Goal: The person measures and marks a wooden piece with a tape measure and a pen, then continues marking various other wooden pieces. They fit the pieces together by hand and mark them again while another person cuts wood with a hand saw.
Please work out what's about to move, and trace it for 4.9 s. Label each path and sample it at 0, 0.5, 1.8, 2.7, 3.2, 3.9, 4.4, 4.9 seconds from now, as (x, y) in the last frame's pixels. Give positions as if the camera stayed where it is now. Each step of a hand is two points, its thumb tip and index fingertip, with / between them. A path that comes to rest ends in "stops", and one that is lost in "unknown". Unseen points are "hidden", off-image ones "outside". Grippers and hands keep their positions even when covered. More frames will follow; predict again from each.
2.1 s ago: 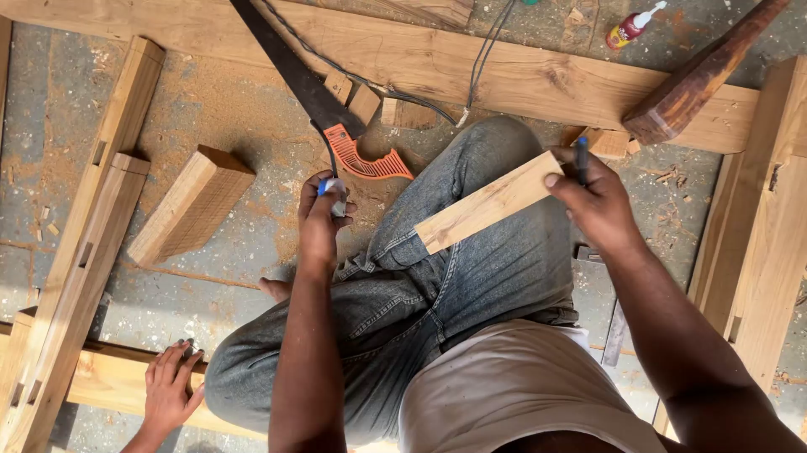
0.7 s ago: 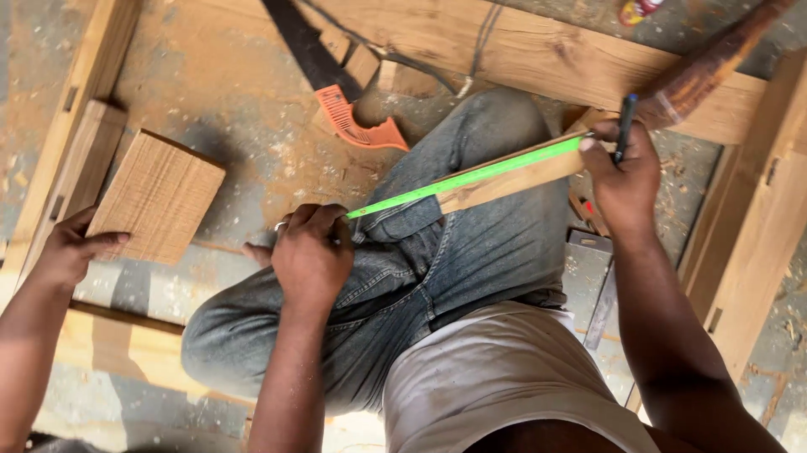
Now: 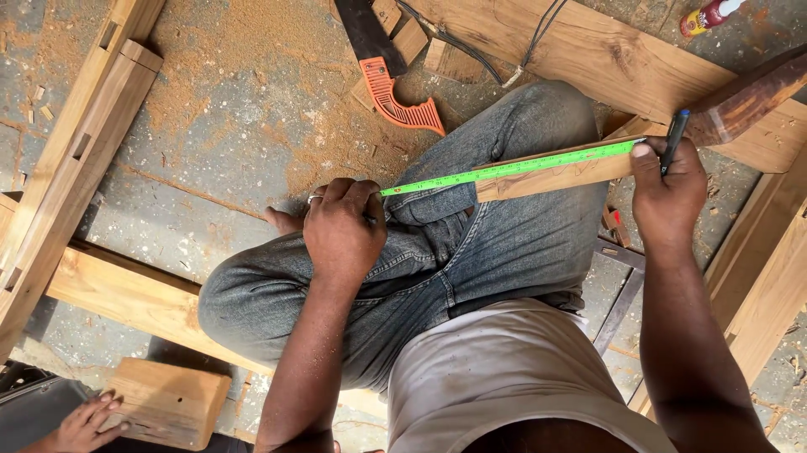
short wooden piece with tenon: (561, 175) (558, 169) (565, 159) (591, 149) (591, 142) (546, 176) (528, 170) outside
blue and white tape measure: (368, 204) (369, 200) (376, 207) (409, 220) (411, 222) (399, 225) (370, 211) (384, 219)
black pen with blue cap: (673, 140) (671, 136) (678, 124) (664, 157) (681, 142) (614, 102) (375, 186) (376, 180)
left hand: (373, 197)/(373, 190) (372, 197)/(373, 188) (391, 200)/(390, 196) (422, 222)/(417, 216) (425, 225)/(423, 221) (427, 211)/(429, 195) (365, 188)/(382, 182) (381, 189)/(391, 197)
right hand: (640, 147)/(645, 155) (638, 144)/(643, 145) (648, 132)/(643, 135) (648, 136)/(638, 135) (672, 101)/(656, 119) (612, 137)/(623, 89) (557, 216)/(550, 146) outside

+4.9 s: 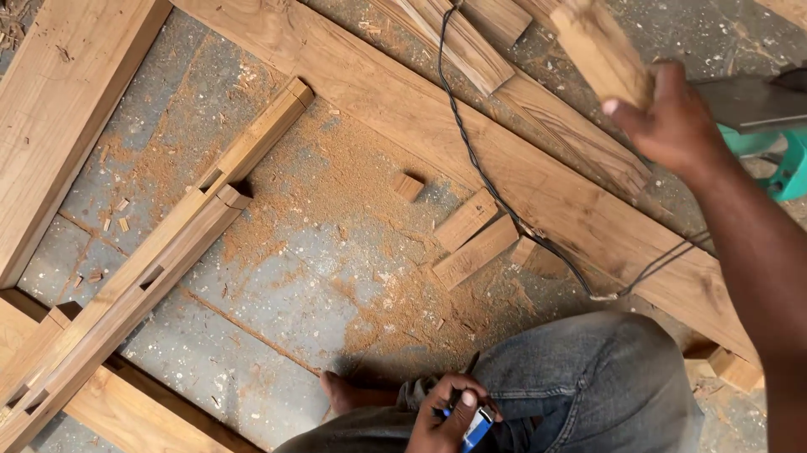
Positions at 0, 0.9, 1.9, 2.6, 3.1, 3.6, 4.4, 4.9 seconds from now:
short wooden piece with tenon: (603, 53) (535, 276) (517, 428) (525, 426) (525, 427) (527, 426) (530, 438) (548, 447)
short wooden piece with tenon: (544, 112) (556, 240) (604, 384) (567, 409) (568, 411) (570, 411) (577, 421) (594, 429)
blue and white tape measure: (474, 427) (475, 422) (490, 448) hidden hidden hidden (495, 437) (508, 448)
black pen with blue cap: (467, 375) (461, 368) (472, 388) (474, 381) (474, 383) (476, 380) (473, 381) (478, 395)
left hand: (474, 390)/(481, 396) (484, 379)/(486, 370) (517, 418)/(508, 388) (524, 412)/(515, 396) (528, 421)/(517, 394) (528, 418)/(517, 391) (541, 451)/(522, 403) outside/(531, 417)
right hand: (609, 107)/(653, 78) (591, 301)/(534, 283) (604, 401)/(587, 334) (566, 440)/(548, 362) (565, 438)/(550, 361) (568, 442)/(551, 363) (568, 448)/(561, 373) (576, 442)/(567, 379)

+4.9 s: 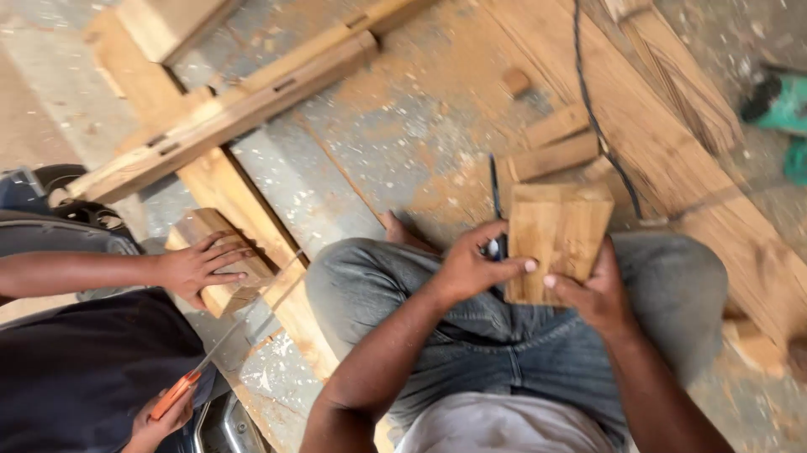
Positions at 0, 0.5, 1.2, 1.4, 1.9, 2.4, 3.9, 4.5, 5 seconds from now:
short wooden piece with tenon: (535, 244) (526, 263) (527, 287) (522, 303) (545, 294) (495, 263) (504, 195) stops
short wooden piece with tenon: (580, 244) (568, 254) (562, 273) (550, 280) (575, 268) (527, 248) (537, 185) stops
blue and white tape measure: (496, 248) (474, 238) (481, 253) (481, 260) (445, 245) (411, 230) (446, 247) (455, 243) (464, 244)
black pen with blue cap: (494, 195) (468, 187) (484, 194) (485, 206) (488, 203) (386, 178) (439, 182) (452, 178) (455, 180)
twisted black power cable: (583, 82) (583, 82) (583, 82) (583, 82) (583, 82) (583, 82) (605, 35) outside outside
left hand: (529, 265)/(526, 235) (517, 259)/(504, 211) (520, 288)/(501, 248) (520, 289)/(507, 251) (529, 284)/(513, 256) (454, 228)/(434, 206) (459, 203)/(459, 201) (469, 200)/(466, 203) (476, 204)/(474, 207)
right hand: (550, 276)/(569, 228) (557, 280)/(569, 233) (573, 305)/(572, 252) (571, 305)/(560, 262) (598, 298)/(589, 255) (533, 284)/(536, 232) (601, 78)/(610, 75) (660, 37)/outside outside/(711, 13)

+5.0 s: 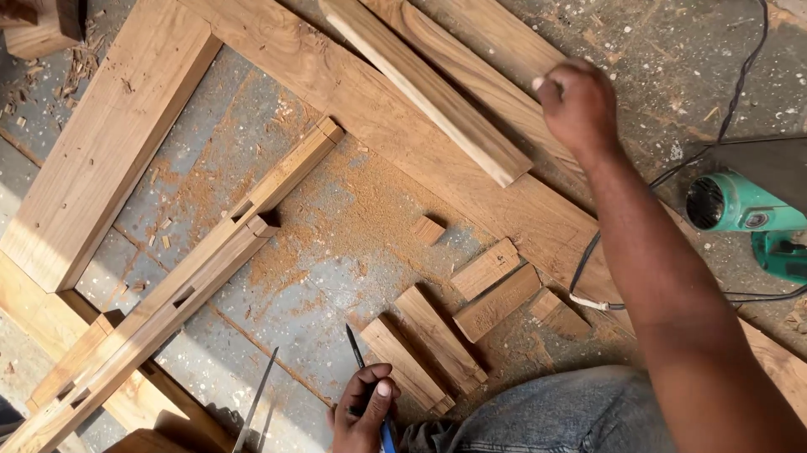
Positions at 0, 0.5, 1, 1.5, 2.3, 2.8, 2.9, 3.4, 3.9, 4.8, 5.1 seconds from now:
blue and white tape measure: (386, 435) (395, 444) (396, 432) (397, 412) (379, 399) (428, 440) (434, 448) (417, 445) (365, 429) (382, 430) (416, 443)
black pen with blue cap: (357, 355) (362, 360) (359, 360) (355, 374) (353, 397) (352, 415) (351, 422) (342, 421) (336, 417) (325, 411) (413, 405)
long flat wooden batten: (504, 38) (538, 35) (511, 35) (495, 149) (358, 347) (425, 331) (427, 332) (413, 335) (361, 359) (542, 139) (571, 120)
left hand: (385, 382)/(388, 372) (393, 386)/(395, 377) (393, 385)/(395, 374) (395, 395)/(399, 378) (353, 404)/(358, 368) outside/(417, 420) outside/(416, 429) (409, 452)/(404, 415) (352, 410)/(367, 384) (353, 429)/(360, 396) (394, 431)/(427, 409)
right hand: (537, 86)/(546, 96) (593, 43)/(550, 58) (597, 84)/(556, 97) (622, 314)/(574, 317) outside/(462, 441) outside/(457, 429) outside/(456, 434) outside/(446, 423) outside/(423, 430) (557, 282)/(601, 234) (446, 421)/(429, 392)

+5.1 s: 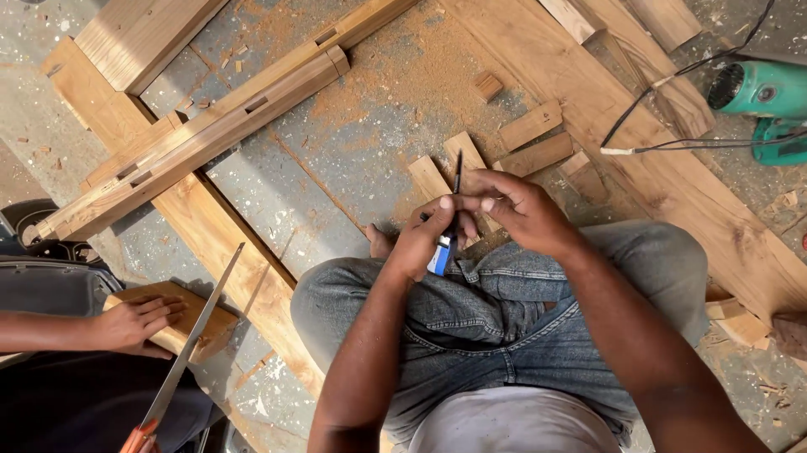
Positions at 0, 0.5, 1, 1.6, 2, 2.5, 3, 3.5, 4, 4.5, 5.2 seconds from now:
blue and white tape measure: (440, 257) (451, 215) (575, 132) (588, 139) stops
black pen with blue cap: (456, 186) (495, 206) (572, 122) outside (518, 9) (515, 50) (514, 61) outside outside outside outside
left hand: (439, 196)/(466, 199) (433, 174)/(453, 177) (483, 120)/(468, 120) (383, 45)/(374, 47) outside outside outside (429, 16)/outside (421, 26)/outside outside outside
right hand: (483, 206)/(473, 178) (481, 210)/(489, 193) (590, 110)/(600, 90) (525, 8)/outside (505, 8)/outside (508, 47)/(527, 39) (504, 63)/(523, 49) outside outside outside outside

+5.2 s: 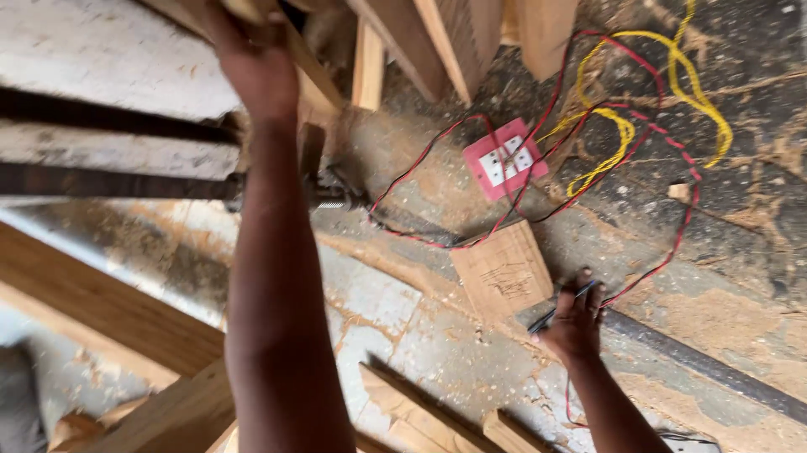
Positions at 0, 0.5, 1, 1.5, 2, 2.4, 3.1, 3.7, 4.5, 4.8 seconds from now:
black pen with blue cap: (561, 310) (550, 324) (627, 369) outside outside outside outside outside outside outside
long wooden batten with angled end: (293, 53) (228, 281) outside outside outside outside outside outside outside outside
left hand: (286, 20)/outside (52, 279)/(137, 230) outside outside outside outside outside outside outside outside
right hand: (533, 337)/(566, 279) (525, 353)/(559, 282) (625, 366)/(641, 361) outside outside outside outside outside outside outside

